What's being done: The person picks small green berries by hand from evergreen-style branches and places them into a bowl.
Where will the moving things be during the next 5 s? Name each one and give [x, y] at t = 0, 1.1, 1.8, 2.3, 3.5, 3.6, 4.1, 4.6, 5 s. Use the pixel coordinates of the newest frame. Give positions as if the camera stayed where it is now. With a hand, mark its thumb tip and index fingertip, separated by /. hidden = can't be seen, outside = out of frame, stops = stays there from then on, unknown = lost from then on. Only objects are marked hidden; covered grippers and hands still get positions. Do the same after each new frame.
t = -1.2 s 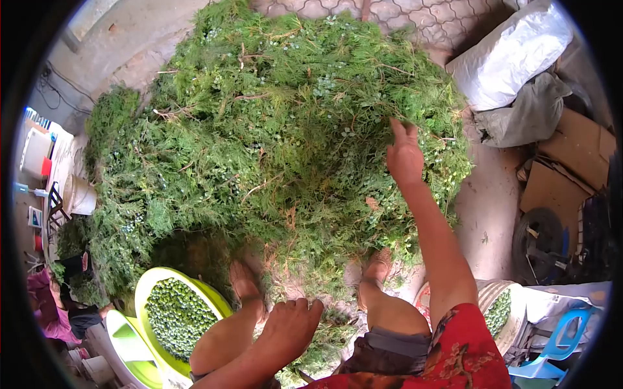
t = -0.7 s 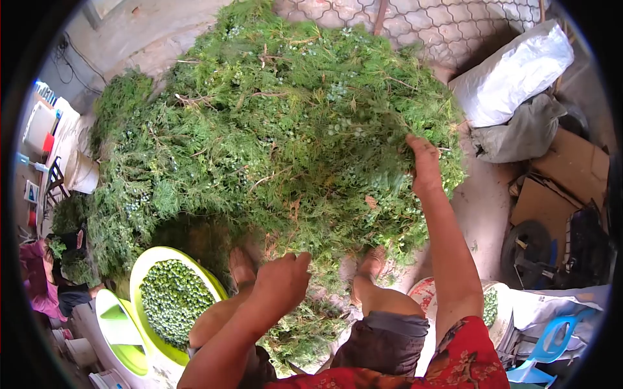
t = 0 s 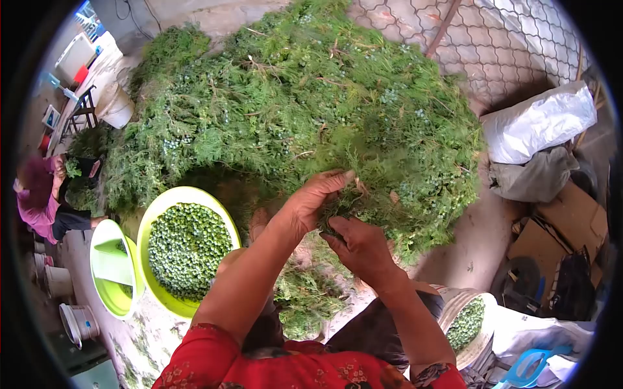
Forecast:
evergreen branch with berries: [348, 180] [308, 163] [289, 169] [274, 159] [267, 158] [271, 159] [272, 163] [274, 159] [305, 162]
left hand: [346, 168]/[354, 174] [286, 137]/[297, 138] [270, 135]/[282, 135] [239, 132]/[251, 129] [236, 132]/[248, 121] [238, 132]/[250, 122] [239, 129]/[250, 121] [233, 131]/[250, 122] [274, 135]/[290, 141]
right hand: [327, 238]/[333, 225] [334, 197]/[331, 196] [278, 233]/[288, 224] [282, 238]/[279, 240] [307, 202]/[304, 210] [304, 205]/[303, 213] [275, 235]/[274, 249] [308, 195]/[305, 199] [363, 182]/[368, 165]

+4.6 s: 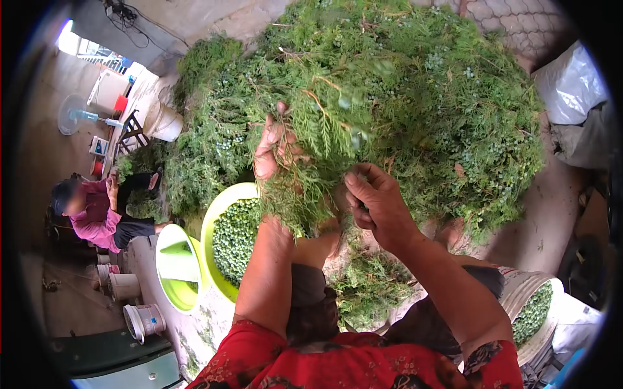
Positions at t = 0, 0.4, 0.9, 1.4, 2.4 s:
evergreen branch with berries: [313, 141] [342, 137] [334, 135] [347, 159] [313, 159]
handful of small green berries: hidden hidden [402, 188] [390, 192] [369, 200]
left hand: [263, 120]/[281, 108] [299, 114]/[322, 118] [292, 105]/[316, 112] [378, 142]/[367, 136] [320, 133]/[319, 128]
right hand: [352, 174]/[352, 179] [413, 152]/[415, 133] [399, 149]/[390, 172] [351, 194]/[361, 205] [381, 177]/[350, 175]

